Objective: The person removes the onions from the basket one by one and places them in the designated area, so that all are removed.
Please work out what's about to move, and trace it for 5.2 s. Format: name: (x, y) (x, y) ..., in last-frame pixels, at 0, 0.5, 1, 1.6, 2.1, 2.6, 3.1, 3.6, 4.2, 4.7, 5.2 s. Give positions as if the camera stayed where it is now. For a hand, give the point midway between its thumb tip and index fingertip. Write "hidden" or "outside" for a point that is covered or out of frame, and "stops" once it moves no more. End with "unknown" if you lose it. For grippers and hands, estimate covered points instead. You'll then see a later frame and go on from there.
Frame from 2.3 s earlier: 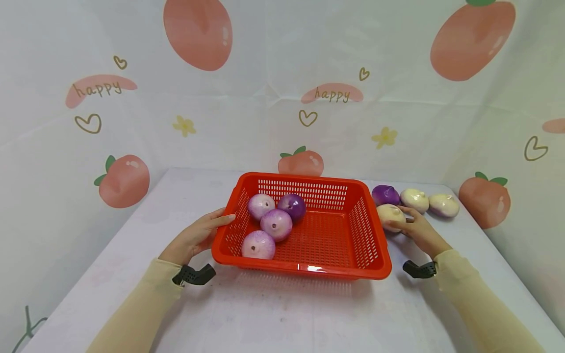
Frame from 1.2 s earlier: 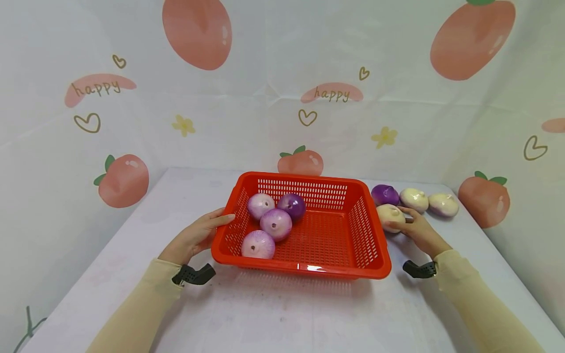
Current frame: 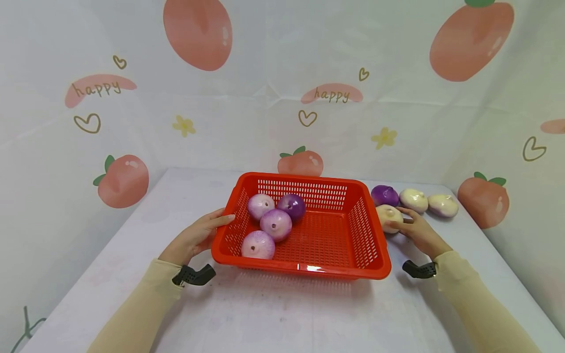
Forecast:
purple onion with pale base: (276, 225) (276, 225) (276, 225) (276, 225) (276, 225) (276, 225) (275, 228) (281, 234) (282, 236) (283, 234) (288, 206)
right hand: (391, 215) (398, 189) (377, 157) (312, 166) (279, 201) (274, 216) (273, 224) (276, 234) (277, 238) (278, 235) (281, 206)

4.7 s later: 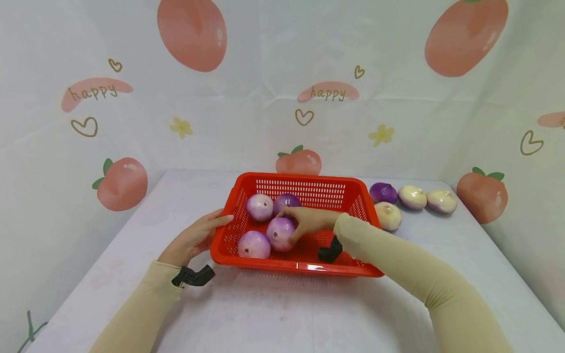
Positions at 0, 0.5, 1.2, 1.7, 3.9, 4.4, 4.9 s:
purple onion with pale base: (282, 233) (285, 205) (328, 186) (354, 181) (421, 215) stops
right hand: (276, 234) (279, 205) (321, 185) (352, 178) (426, 214) (424, 216) (422, 217)

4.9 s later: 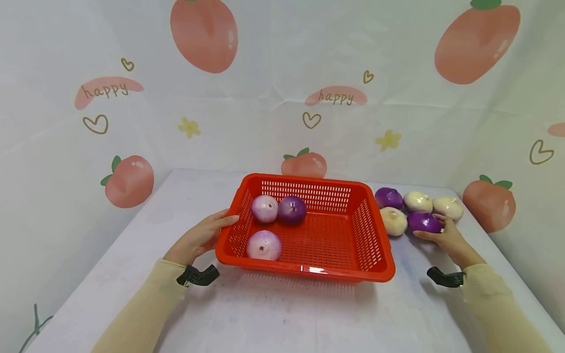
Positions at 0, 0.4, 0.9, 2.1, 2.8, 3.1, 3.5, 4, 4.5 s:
right hand: (428, 223) (427, 224) (426, 224) (427, 225) (435, 199) (412, 170) (329, 167) (270, 210) (261, 237)

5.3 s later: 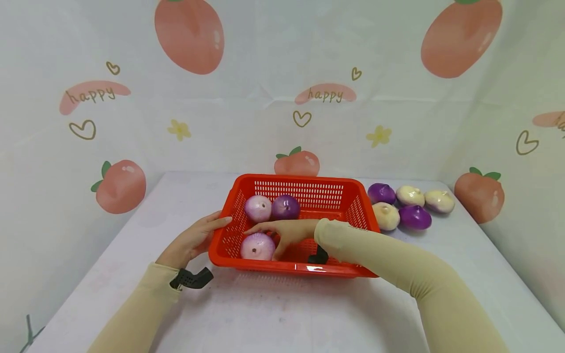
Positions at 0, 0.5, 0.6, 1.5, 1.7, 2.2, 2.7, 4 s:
large purple onion with pale base: (258, 248) (260, 246) (260, 244) (277, 204) (293, 194) (345, 184) (397, 190) (455, 210)
right hand: (255, 250) (256, 249) (256, 247) (274, 203) (290, 193) (341, 182) (397, 185) (454, 209)

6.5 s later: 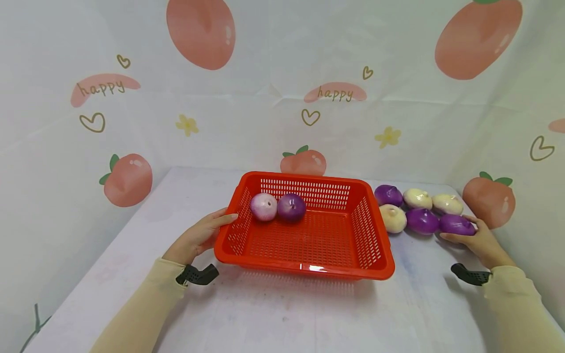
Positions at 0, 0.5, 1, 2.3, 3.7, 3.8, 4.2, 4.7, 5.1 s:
dark purple and cream onion: (291, 207) (291, 207) (291, 207) (291, 207) (307, 174) (315, 168) (356, 168) (403, 181) (420, 198)
right hand: (458, 226) (461, 222) (456, 167) (281, 200) (300, 174) (309, 169) (350, 164) (403, 177) (421, 194)

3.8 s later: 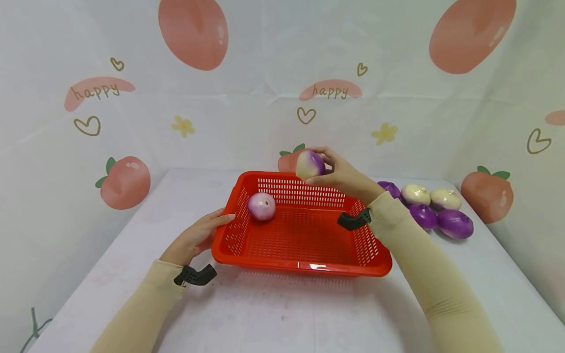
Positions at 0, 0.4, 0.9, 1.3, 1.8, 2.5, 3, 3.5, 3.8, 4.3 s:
dark purple and cream onion: (311, 167) (352, 166) (400, 178) (416, 195) (414, 219) (403, 242) stops
right hand: (305, 168) (346, 162) (399, 174) (417, 191) (412, 217) (403, 242) (399, 243) stops

